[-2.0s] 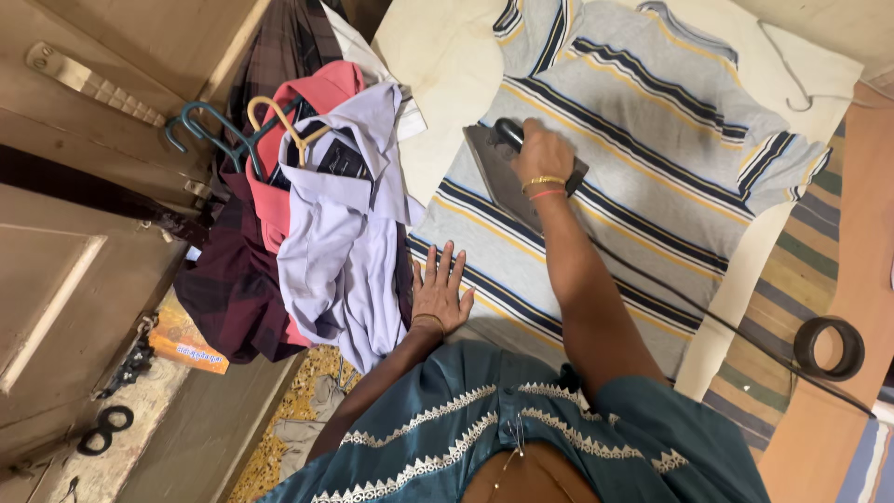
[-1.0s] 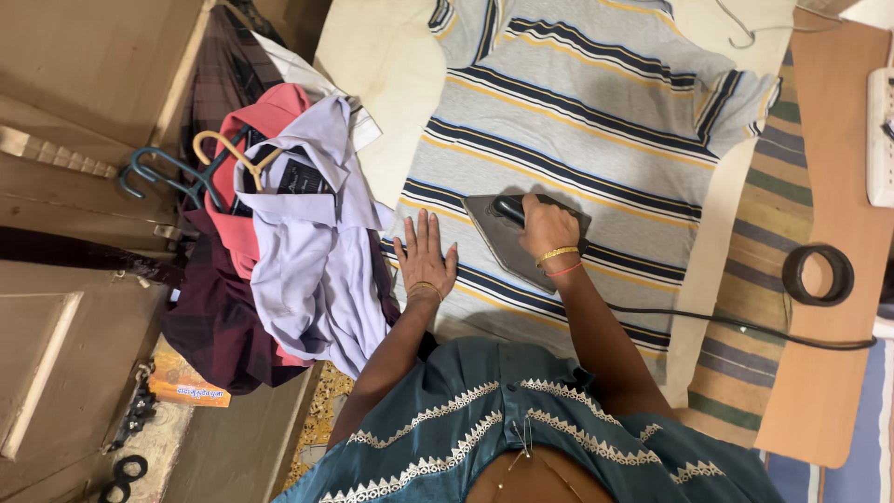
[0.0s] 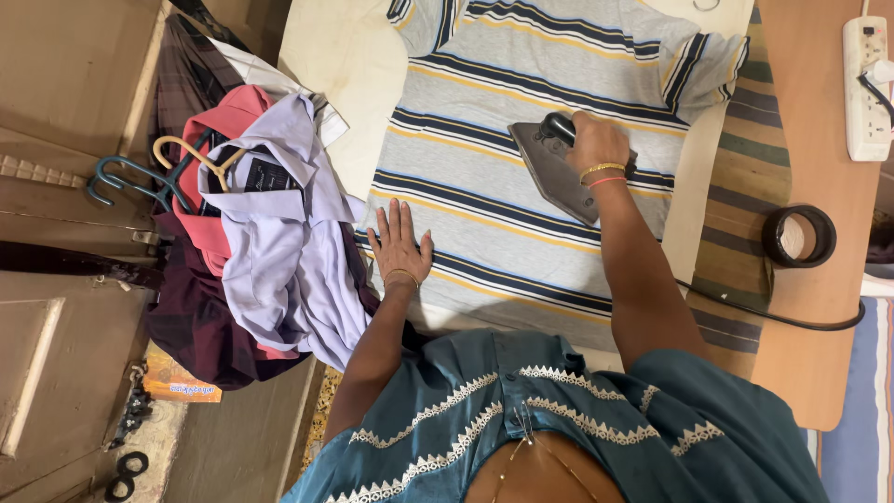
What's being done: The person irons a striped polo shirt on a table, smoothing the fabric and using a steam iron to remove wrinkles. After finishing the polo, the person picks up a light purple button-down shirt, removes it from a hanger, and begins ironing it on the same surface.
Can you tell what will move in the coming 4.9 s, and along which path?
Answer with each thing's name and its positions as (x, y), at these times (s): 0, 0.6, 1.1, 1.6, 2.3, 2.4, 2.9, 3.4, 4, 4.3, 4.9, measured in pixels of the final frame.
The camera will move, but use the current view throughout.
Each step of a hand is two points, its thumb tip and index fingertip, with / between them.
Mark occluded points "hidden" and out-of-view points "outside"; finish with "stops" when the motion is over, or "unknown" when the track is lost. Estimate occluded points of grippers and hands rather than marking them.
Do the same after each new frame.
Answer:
dark metal iron with black handle: (573, 165) (587, 222) (631, 209) (667, 171) (676, 165) (678, 175) (723, 254) (733, 262) stops
grey striped polo shirt: (528, 148) (528, 148) (528, 148) (528, 148) (528, 148) (528, 148) (528, 148) (539, 161) (541, 150) (555, 126) (559, 114)
left hand: (426, 235)/(401, 204) (426, 231)/(402, 201) (430, 227)/(410, 197) (472, 236)/(462, 204) (473, 234)/(462, 204) (472, 234)/(462, 204) (467, 240)/(458, 211) (382, 256)/(363, 229) (357, 240)/(366, 239) (370, 165)/(378, 164) (420, 205)/(429, 191)
right hand: (572, 150)/(577, 130) (589, 219)/(594, 195) (641, 201)/(652, 183) (684, 154)/(695, 139) (688, 147)/(717, 134) (690, 158)/(716, 143) (738, 241)/(769, 235) (639, 312)/(661, 303) (643, 311)/(646, 317) (716, 229)/(723, 230) (631, 255)/(633, 240)

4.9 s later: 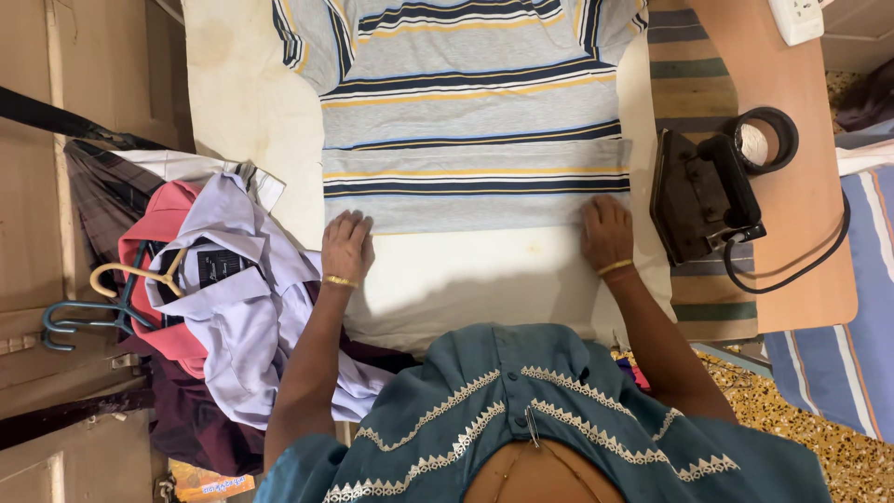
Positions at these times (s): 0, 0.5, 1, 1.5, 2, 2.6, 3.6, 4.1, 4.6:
dark metal iron with black handle: (704, 196) (704, 196) (704, 196) (704, 196) (704, 196) (704, 196) (704, 196) (704, 196) (690, 208)
grey striped polo shirt: (472, 105) (477, 144) (485, 176) (461, 180) (462, 168) (440, 154) (470, 166) stops
left hand: (365, 236)/(368, 221) (364, 279)/(378, 262) (400, 296)/(395, 281) (398, 215)/(395, 199) (300, 137)/(279, 150) (254, 93)/(220, 97) (310, 149)/(291, 125) (324, 150)/(305, 130) (440, 135)/(437, 111)
right hand: (589, 222)/(586, 206) (621, 253)/(610, 246) (612, 270)/(607, 254) (567, 129)/(561, 122) (361, 124)/(348, 108) (350, 94)/(342, 57) (373, 112)/(365, 65) (648, 124)/(663, 118) (698, 167)/(723, 171)

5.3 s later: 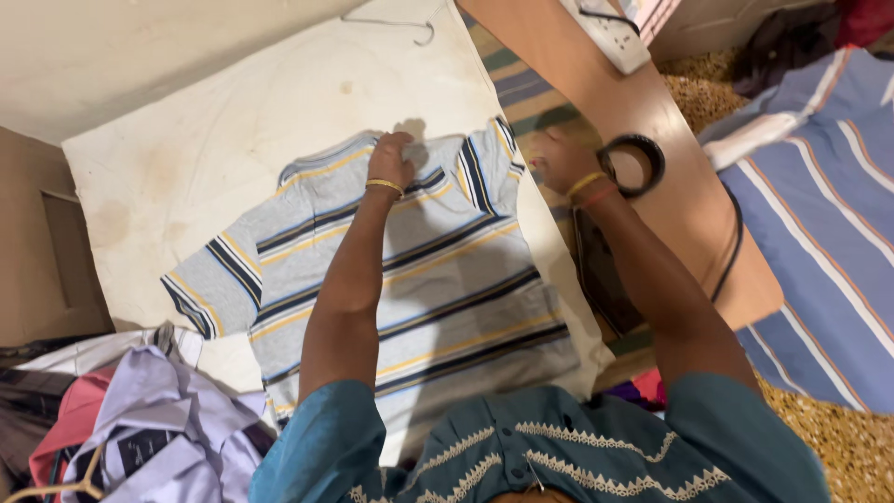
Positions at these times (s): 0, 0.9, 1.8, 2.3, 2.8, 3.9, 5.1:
left hand: (404, 160)/(410, 140) (408, 159)/(405, 140) (455, 178)/(447, 145) (467, 187)/(470, 161) (536, 197)/(542, 190) (443, 154)/(441, 133) (453, 143)/(444, 112)
right hand: (536, 157)/(534, 146) (521, 107)/(526, 103) (521, 169)/(527, 170) (549, 132)/(563, 126) (550, 118)/(562, 117) (494, 164)/(503, 145) (551, 106)/(559, 112)

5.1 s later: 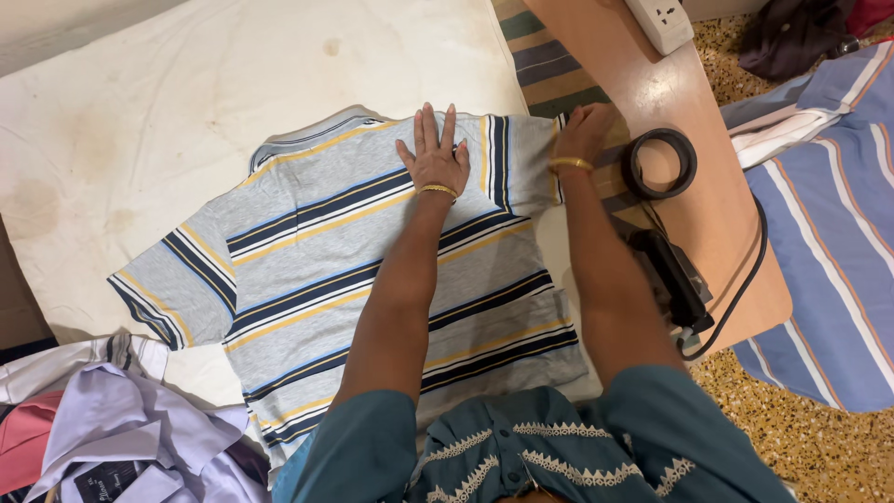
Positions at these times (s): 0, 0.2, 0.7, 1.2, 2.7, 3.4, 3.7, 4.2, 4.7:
dark metal iron with black handle: (659, 277) (659, 277) (659, 277) (659, 277) (550, 406) (421, 406) (468, 409) (502, 358) (487, 352)
grey striped polo shirt: (384, 275) (383, 275) (385, 274) (389, 289) (389, 289) (389, 289) (389, 289) (389, 289) (415, 277)
left hand: (460, 148)/(451, 110) (462, 148)/(454, 108) (504, 189)/(500, 148) (469, 162)/(478, 127) (297, 404)/(262, 400) (293, 397)/(262, 390) (269, 390)/(235, 398) (258, 375)/(238, 382) (298, 212)/(259, 189)
right hand: (572, 111)/(581, 120) (551, 186)/(563, 171) (549, 188)/(562, 174) (528, 150)/(549, 118) (548, 333)/(543, 304) (437, 324)/(419, 303) (478, 326)/(467, 309) (503, 290)/(501, 268) (500, 297)/(501, 282)

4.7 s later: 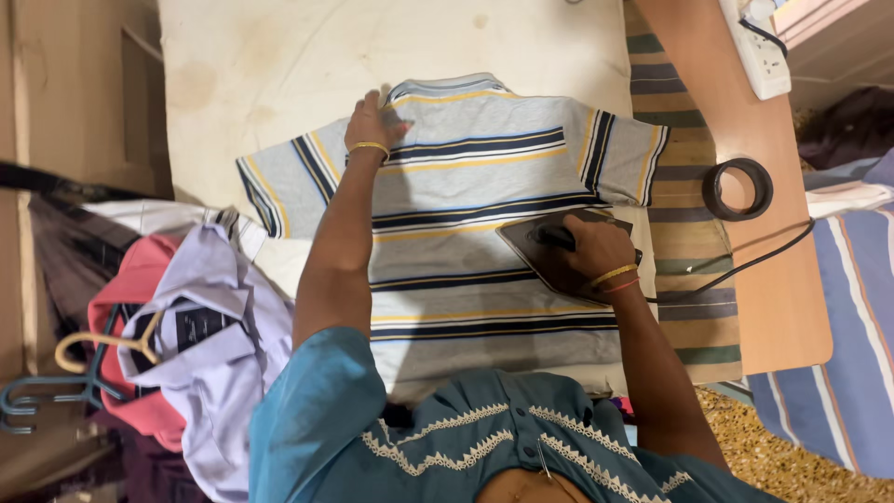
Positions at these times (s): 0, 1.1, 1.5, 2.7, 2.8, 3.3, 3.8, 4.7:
dark metal iron with black handle: (568, 253) (570, 229) (564, 225) (544, 182) (538, 166) (536, 165) (542, 221) (567, 256)
grey striped polo shirt: (475, 231) (459, 232) stops
left hand: (404, 130)/(378, 101) (522, 102)/(528, 97) (509, 136)/(519, 115) (363, 243)/(357, 220) (363, 243)/(355, 221) (363, 248)/(355, 222) (379, 249)/(368, 223) (417, 270)/(399, 249)
right hand: (566, 247)/(571, 233) (560, 229)/(570, 216) (557, 217)/(567, 200) (530, 153)/(550, 143) (526, 140)/(550, 131) (528, 130)/(561, 112) (534, 198)/(547, 175) (562, 241)/(568, 213)

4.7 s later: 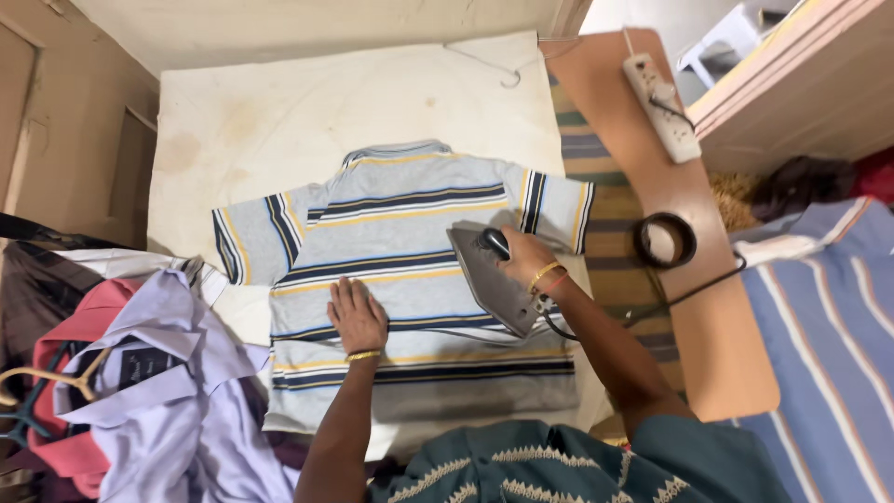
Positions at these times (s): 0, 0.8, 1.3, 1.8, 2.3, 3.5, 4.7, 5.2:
dark metal iron with black handle: (500, 274) (558, 173) (551, 190) (541, 160) (543, 178) (455, 268) (403, 271) (376, 235)
left hand: (371, 297)/(354, 279) (372, 297)/(356, 279) (377, 294)/(366, 270) (436, 293)/(421, 270) (433, 292)/(424, 271) (356, 327)/(325, 310) (263, 201)/(252, 190) (247, 206)/(240, 200)
right hand: (495, 261)/(500, 237) (556, 154)/(553, 134) (538, 168)/(549, 150) (538, 131)/(554, 116) (537, 153)/(550, 127) (444, 258)/(426, 238) (401, 268)/(402, 256) (379, 227)/(381, 213)

